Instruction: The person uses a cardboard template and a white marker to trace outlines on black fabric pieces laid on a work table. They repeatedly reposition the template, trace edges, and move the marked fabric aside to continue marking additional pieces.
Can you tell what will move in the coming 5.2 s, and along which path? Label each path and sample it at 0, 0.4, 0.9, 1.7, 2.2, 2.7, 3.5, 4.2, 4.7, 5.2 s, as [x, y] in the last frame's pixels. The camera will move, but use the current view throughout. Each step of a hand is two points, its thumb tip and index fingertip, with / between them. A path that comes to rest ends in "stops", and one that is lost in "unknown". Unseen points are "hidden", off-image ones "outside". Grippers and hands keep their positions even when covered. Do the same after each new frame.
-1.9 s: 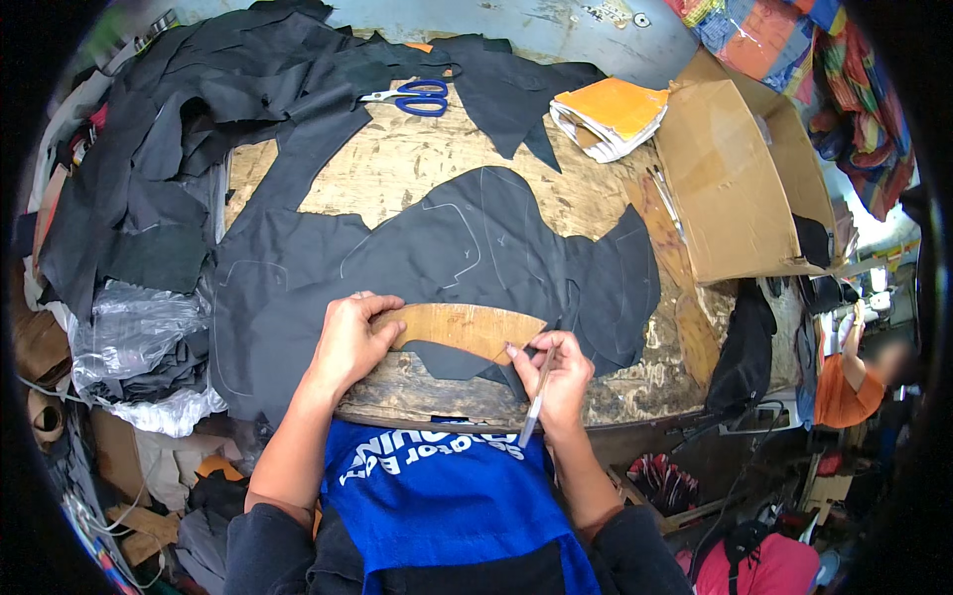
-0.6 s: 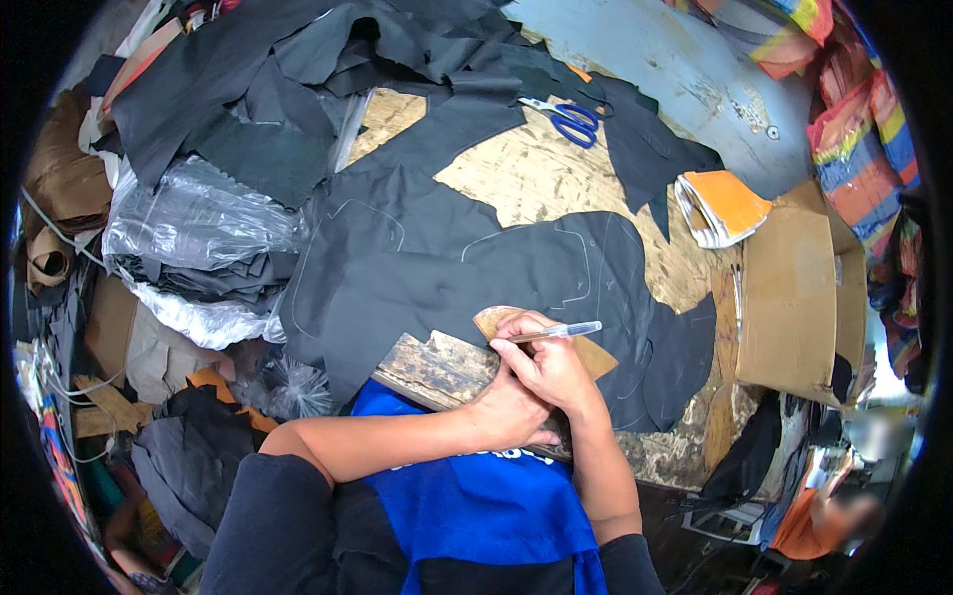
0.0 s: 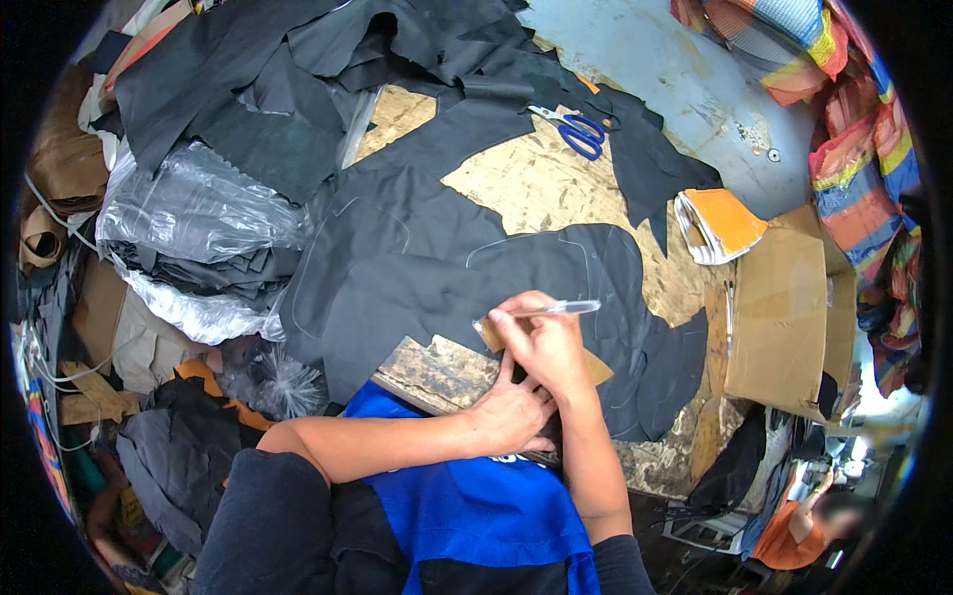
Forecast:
clear white-ink marker pen: [548, 309] [646, 373] [612, 404] [545, 370] [603, 392] [579, 389] [632, 383] [646, 376] [642, 375] [528, 332]
long curved cardboard template: [546, 348] [527, 344] [527, 343] [538, 350] [533, 349] [528, 342] [517, 344] [507, 358] [517, 343] [533, 353]
left hand: [547, 447]/[563, 386] [543, 445]/[563, 379] [549, 430]/[558, 378] [598, 324]/[557, 339] [596, 324]/[566, 334] [592, 320]/[561, 321] [539, 418]/[559, 369] [522, 446]/[543, 386] [543, 431]/[557, 371] [540, 421]/[565, 371]
right hand: [499, 310]/[508, 310] [609, 355]/[609, 363] [606, 381]/[609, 383] [498, 355]/[502, 348] [562, 381]/[565, 380] [528, 373]/[530, 368] [595, 355]/[592, 350] [616, 344]/[608, 339] [594, 343]/[597, 334] [483, 321]/[489, 316]

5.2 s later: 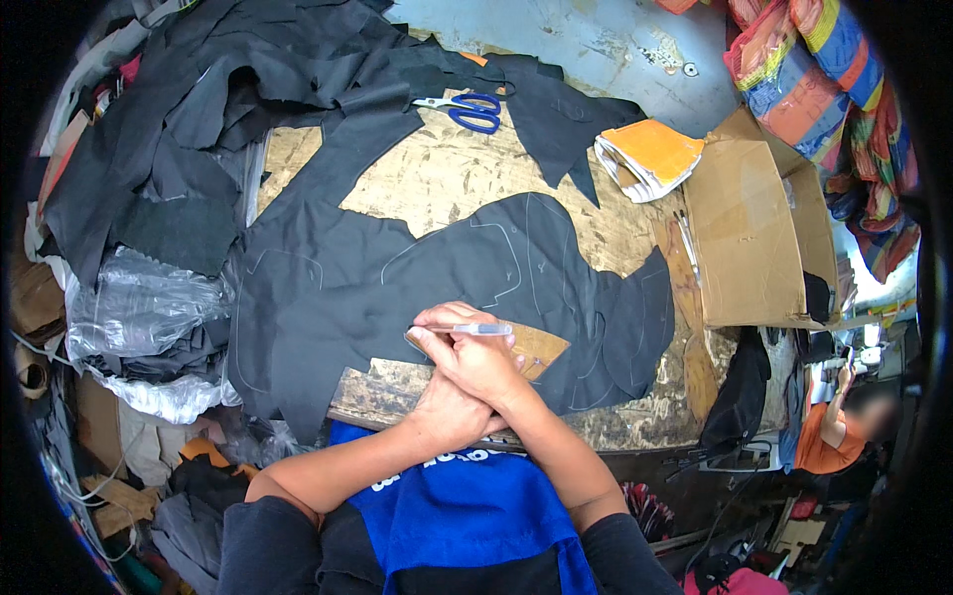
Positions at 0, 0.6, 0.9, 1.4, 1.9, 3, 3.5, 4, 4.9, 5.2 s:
clear white-ink marker pen: [465, 329] [509, 378] [524, 377] [533, 390] [693, 413] [667, 266] [671, 266] [623, 317] [531, 352] [531, 349]
long curved cardboard template: [491, 342] [468, 335] [469, 336] [480, 339] [689, 364] [700, 375] stops
short stepped cardboard template with purple marks: hidden hidden [680, 249] [680, 249] [680, 249] [680, 249] [671, 230] [537, 297] [433, 322] [436, 322]
left hand: [511, 411]/[521, 355] [501, 418]/[495, 351] [484, 420]/[485, 338] [492, 420]/[481, 335] [494, 406]/[486, 344] [519, 383]/[516, 351] [586, 423]/[594, 383] [403, 332]/[374, 279] [403, 328]/[375, 291] [402, 326]/[371, 291]
right hand: [416, 331]/[422, 324] [507, 348]/[509, 327] [513, 366]/[523, 342] [522, 375]/[538, 357] [704, 372]/[710, 368] [654, 250]/[673, 239] [665, 253]/[678, 239] [577, 276]/[565, 257] [500, 328]/[513, 303] [503, 322]/[514, 301]

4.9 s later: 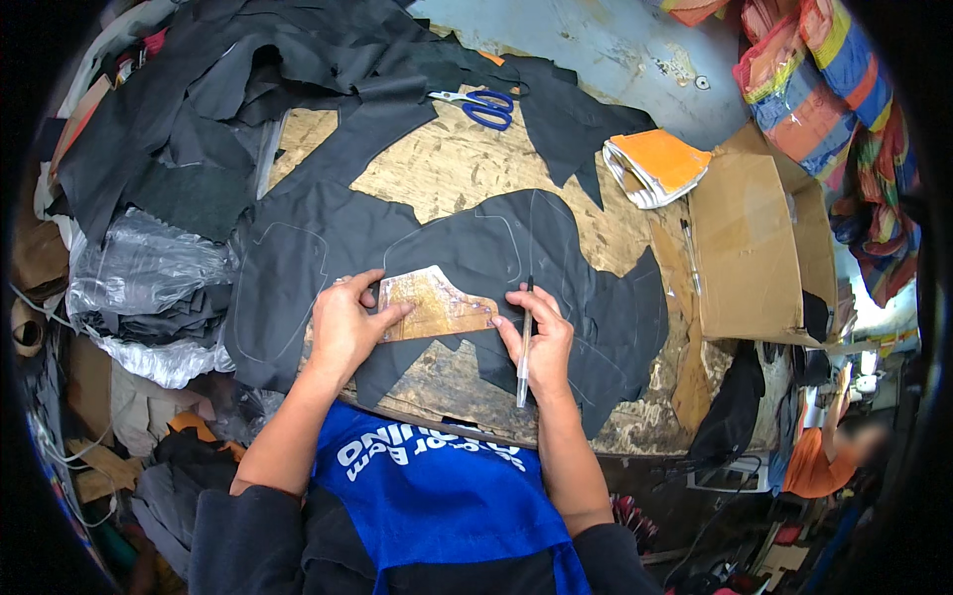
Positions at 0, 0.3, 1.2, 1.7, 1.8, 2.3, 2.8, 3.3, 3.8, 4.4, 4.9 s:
clear white-ink marker pen: [526, 345] [525, 343] [447, 303] [430, 273] [429, 272] [491, 281] [539, 327] [442, 343] [441, 348] [511, 320] [541, 292]
short stepped cardboard template with purple marks: [430, 305] [434, 304] [426, 300] [425, 311] [425, 310] [425, 302] [429, 302] [426, 311] [434, 310] [443, 310] [412, 348]
left hand: [401, 311]/[377, 273] [400, 309]/[373, 273] [494, 398]/[486, 336] [493, 401]/[491, 345] [493, 401]/[491, 346] [496, 399]/[470, 332] [480, 379]/[469, 324] [452, 262]/[450, 288] [447, 263]/[448, 286] [447, 293]/[444, 268] [430, 416]/[431, 363]
right hand: [496, 320]/[512, 295] [500, 313]/[513, 294] [396, 332]/[400, 329] [386, 280]/[393, 280] [391, 281]/[397, 279] [450, 271]/[454, 272] [507, 313]/[511, 316] [390, 348]/[396, 342] [394, 351]/[401, 346] [495, 313]/[501, 313] [482, 290]/[486, 286]

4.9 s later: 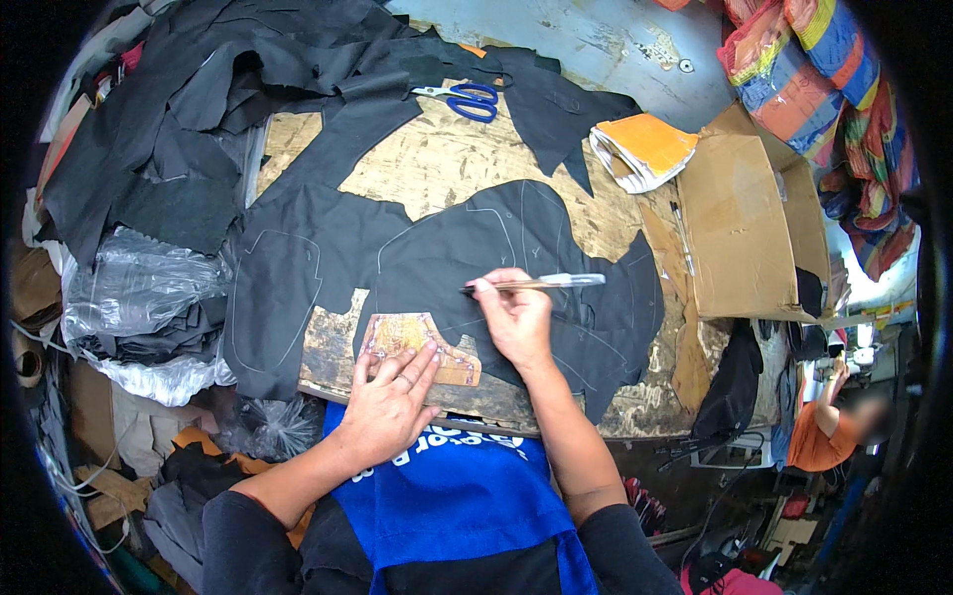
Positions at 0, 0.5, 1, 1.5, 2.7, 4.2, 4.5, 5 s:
clear white-ink marker pen: [536, 283] [516, 347] [521, 324] [531, 320] [450, 268] [484, 265] [455, 260] [501, 267]
short stepped cardboard template with purple marks: [412, 347] [409, 315] [427, 286] [429, 299] [427, 310] [428, 301] stops
left hand: [434, 413]/[432, 360] [468, 357]/[435, 305] [451, 372]/[443, 330] [487, 382]/[465, 319] [491, 389]/[466, 334] [488, 381]/[462, 320] [490, 382]/[467, 325] [490, 381]/[460, 318]
right hand: [478, 283]/[482, 279] [475, 348]/[487, 310] [497, 314]/[498, 288] [498, 320]/[494, 291] [415, 266]/[420, 267] [429, 262]/[431, 257] [416, 263]/[419, 266] [469, 275]/[472, 281]

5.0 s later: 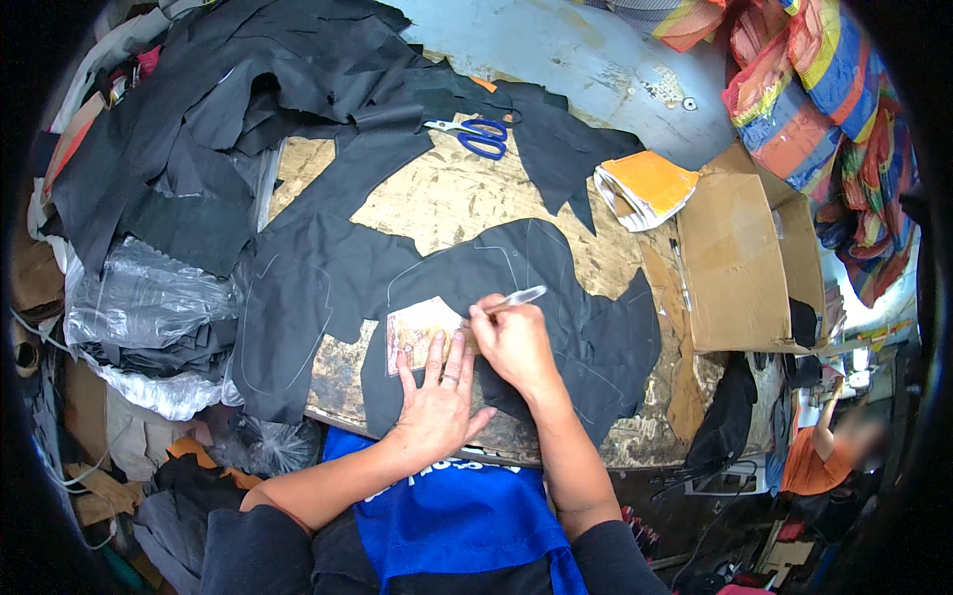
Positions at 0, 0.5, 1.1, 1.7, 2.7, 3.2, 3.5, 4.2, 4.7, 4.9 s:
clear white-ink marker pen: [506, 303] [585, 339] [554, 386] [523, 374] [709, 306] [459, 286] [461, 289] [500, 321] [501, 344] [526, 352]
right hand: [475, 310]/[477, 316] [535, 330]/[530, 335] [516, 338]/[520, 328] [500, 352]/[504, 326] [616, 309]/[590, 305] [411, 298]/[416, 302] [425, 297]/[433, 298] [459, 313]/[462, 311] [468, 327]/[470, 319] [485, 332]/[486, 327]

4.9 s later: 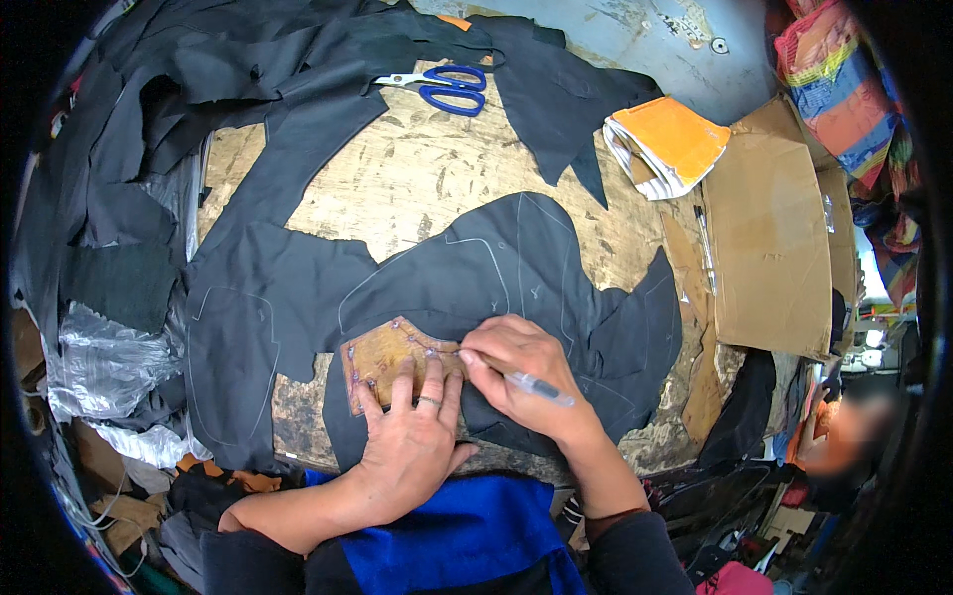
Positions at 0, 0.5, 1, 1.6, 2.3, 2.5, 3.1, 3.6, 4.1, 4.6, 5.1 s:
clear white-ink marker pen: [517, 378] [535, 400] [541, 376] [593, 360] [551, 331] [507, 313] [440, 307] [651, 339] [458, 317] [466, 326] [476, 361]
short stepped cardboard template with purple marks: [396, 361] [399, 360] [399, 360] [394, 373] [399, 354] [404, 342] [410, 346] [335, 332] [306, 326] stops
left hand: [469, 447]/[451, 371] [469, 446]/[453, 372] [468, 442]/[453, 370] [458, 470]/[438, 394] [475, 449]/[432, 374] [485, 432]/[441, 360] [490, 436]/[461, 369] [391, 397]/[354, 339] [322, 350]/[263, 308] [317, 348]/[275, 320] [320, 352]/[280, 327]
right hand: [465, 355]/[467, 347] [492, 362]/[495, 359] [483, 350]/[485, 345] [547, 337]/[533, 335] [477, 320]/[476, 310] [440, 316]/[441, 309] [389, 316]/[398, 315] [597, 306]/[590, 305] [404, 321]/[410, 325] [408, 325]/[410, 325] [412, 341]/[414, 333]

